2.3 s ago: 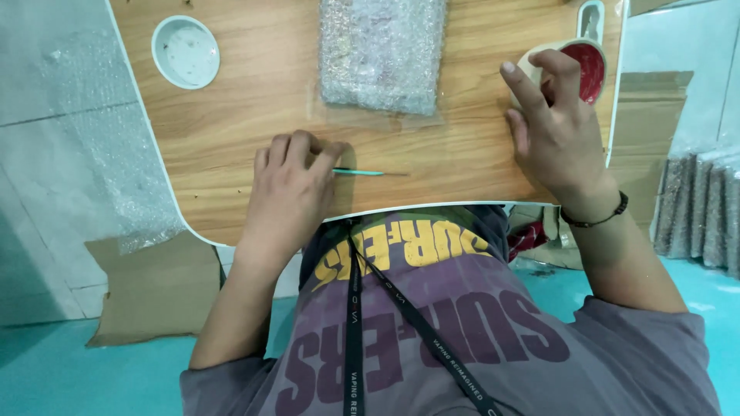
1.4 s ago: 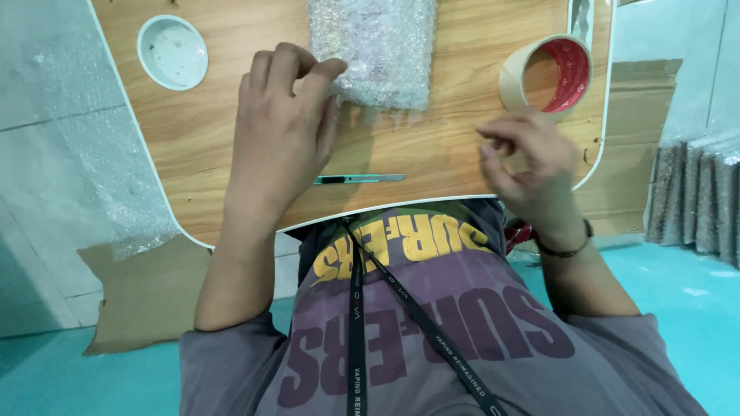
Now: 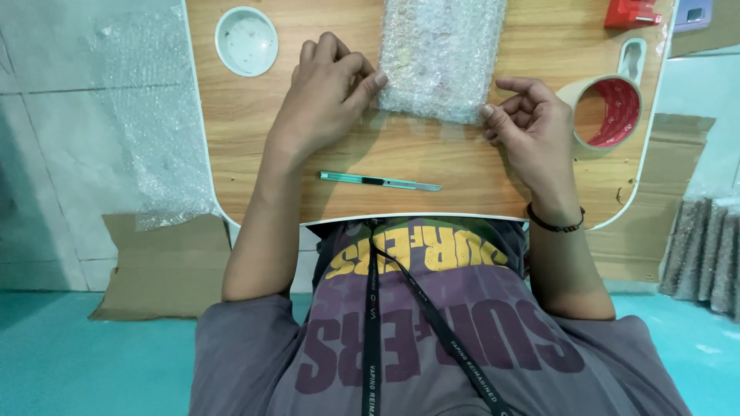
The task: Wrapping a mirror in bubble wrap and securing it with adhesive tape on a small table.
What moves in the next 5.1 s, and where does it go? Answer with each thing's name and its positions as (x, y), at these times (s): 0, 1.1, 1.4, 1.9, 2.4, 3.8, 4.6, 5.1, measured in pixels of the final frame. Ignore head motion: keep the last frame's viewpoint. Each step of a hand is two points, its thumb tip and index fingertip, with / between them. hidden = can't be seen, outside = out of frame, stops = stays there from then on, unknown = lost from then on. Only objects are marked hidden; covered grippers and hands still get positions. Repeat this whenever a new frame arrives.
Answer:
bubble-wrapped mirror: (441, 58) (445, 46) (395, 42) (395, 44) (414, 56) (413, 65) stops
left hand: (378, 74)/(368, 87) (403, 75)/(382, 22) (372, 9)/outside (330, 41)/(355, 29) (366, 62)/(369, 31) (402, 128)/(400, 136) stops
right hand: (486, 111)/(499, 84) (488, 84)/(503, 40) (473, 62)/(412, 24) (513, 79)/(502, 34) (481, 106)/(505, 69) (460, 134)/(465, 121) (461, 124)/(464, 121) (464, 125)/(465, 133)

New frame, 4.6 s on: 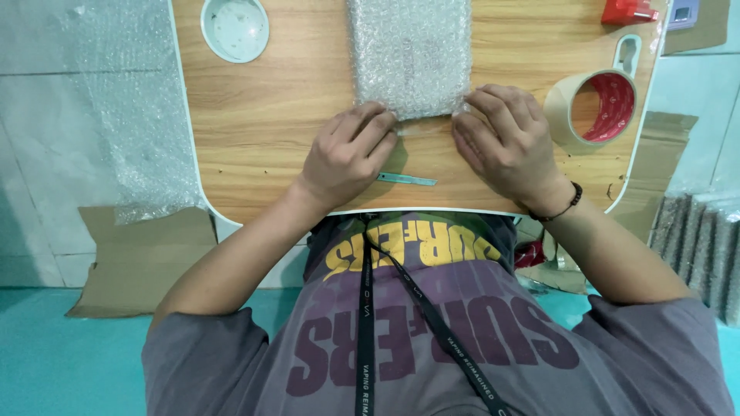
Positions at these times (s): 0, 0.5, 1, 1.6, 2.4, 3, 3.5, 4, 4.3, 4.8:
right hand: (455, 116)/(459, 113) (459, 117)/(459, 125) (455, 116)/(456, 115) (469, 109)/(475, 118) (481, 101)/(478, 113) (491, 100)/(483, 112) (490, 104)/(489, 119) (476, 111)/(484, 118) (477, 106)/(481, 116) (484, 104)/(484, 108)

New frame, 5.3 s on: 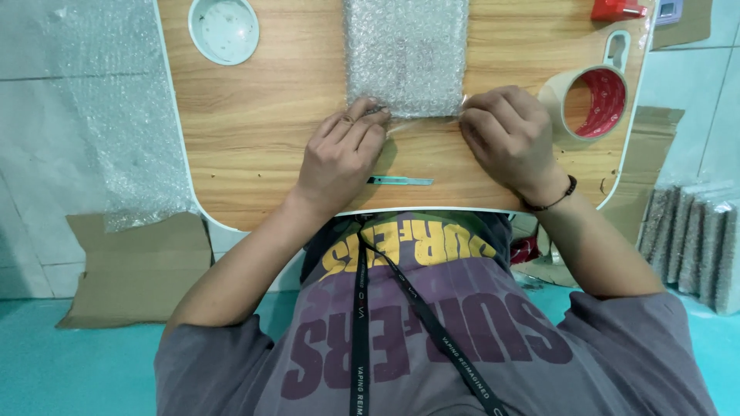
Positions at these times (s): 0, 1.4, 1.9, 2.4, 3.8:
left hand: (385, 125)/(379, 131) (380, 125)/(379, 130) (380, 124)/(379, 129) (368, 113)/(372, 109) (369, 88)/(374, 77)
right hand: (462, 108)/(462, 113) (440, 116)/(442, 121) (438, 119)/(443, 129) (438, 116)/(439, 114) (428, 90)/(435, 89)

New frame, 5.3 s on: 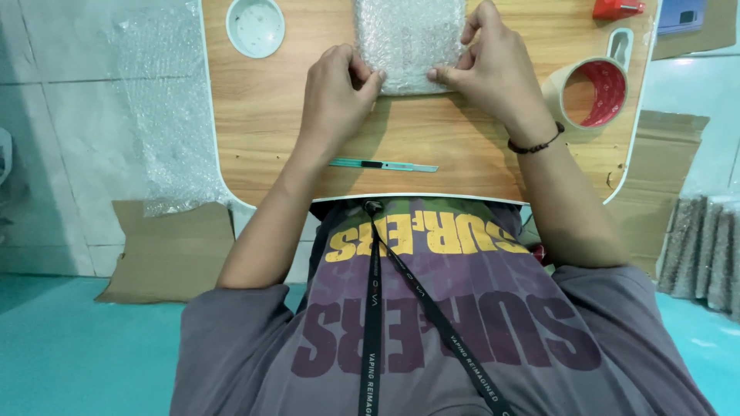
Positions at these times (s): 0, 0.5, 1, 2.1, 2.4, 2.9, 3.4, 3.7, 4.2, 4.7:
bubble-wrapped mirror: (409, 44) (408, 43) (402, 39) (406, 36) (402, 36) (413, 31) (441, 30) (444, 39) (440, 58) (440, 60)
left hand: (378, 74)/(362, 83) (383, 77)/(357, 67) (384, 78)/(356, 69) (364, 63)/(348, 63) (361, 72)/(347, 58) (432, 97)/outside (446, 89)/(465, 56) (447, 108)/(463, 77) (450, 114)/(467, 82) (447, 119)/(463, 89)
right hand: (432, 75)/(468, 38) (436, 68)/(468, 26) (447, 57)/(467, 16) (462, 22)/(460, 30) (451, 59)/(465, 28) (443, 55)/(419, 73) (484, 102)/(464, 90) (528, 115)/(512, 96) (504, 117)/(501, 115) (530, 116)/(527, 108)

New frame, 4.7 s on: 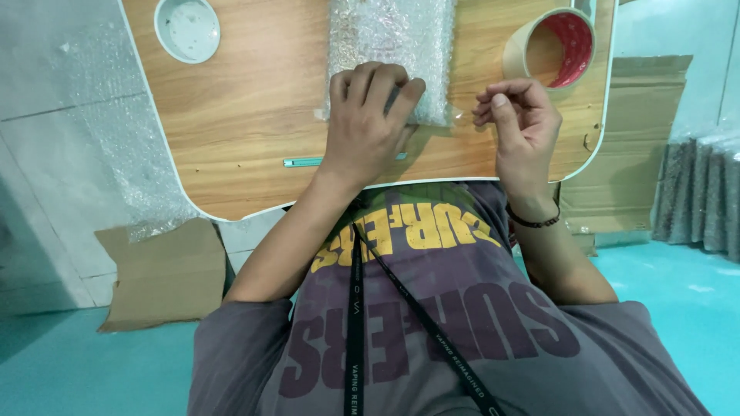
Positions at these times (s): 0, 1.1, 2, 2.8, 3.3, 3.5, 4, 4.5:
bubble-wrapped mirror: (390, 55) (389, 60) (391, 60) (399, 58) (405, 55) (406, 54) (398, 50) (418, 53)
left hand: (410, 114)/(418, 84) (412, 109)/(420, 83) (418, 113)/(424, 90) (459, 117)/(435, 86) (456, 112)/(447, 82) (453, 108)/(447, 84) (441, 113)/(437, 86) (360, 120)/(314, 61)
right hand: (495, 100)/(492, 92) (453, 123)/(458, 121) (448, 115)/(455, 114) (459, 112)/(480, 78) (470, 104)/(489, 77) (467, 108)/(478, 82) (459, 124)/(455, 96) (480, 93)/(494, 93)

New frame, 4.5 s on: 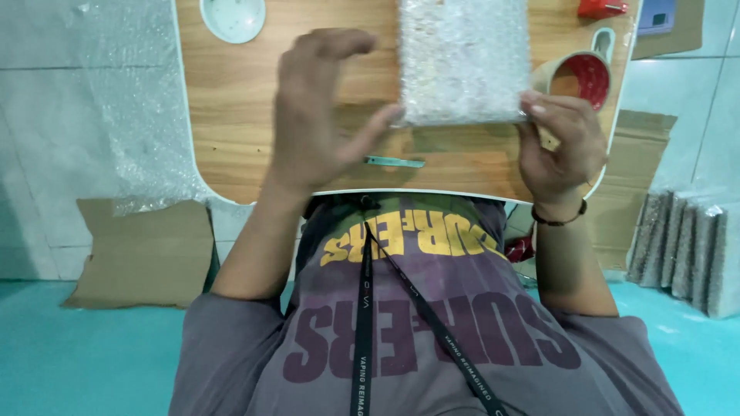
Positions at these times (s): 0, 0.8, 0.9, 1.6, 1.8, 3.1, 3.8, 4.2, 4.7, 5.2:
bubble-wrapped mirror: (465, 60) (422, 32) (367, 34) (387, 52) (389, 50) (385, 54) (379, 51) (379, 54) (368, 60) (352, 55)
left hand: (410, 109)/(380, 45) (469, 100)/(474, 58) (472, 104)/(485, 80) (484, 95)/(497, 81) (486, 91)/(496, 80) (512, 116)/(503, 116) (504, 121)/(499, 116) (505, 110)/(500, 105) (476, 120)/(494, 78) (457, 134)/(478, 101)
right hand: (513, 107)/(531, 107) (543, 116)/(570, 110) (521, 111)/(532, 87) (497, 113)/(522, 91) (502, 111)/(522, 91) (496, 122)/(512, 107) (491, 129)/(503, 126) (498, 122)/(506, 116) (488, 126)/(504, 85) (476, 134)/(466, 104)

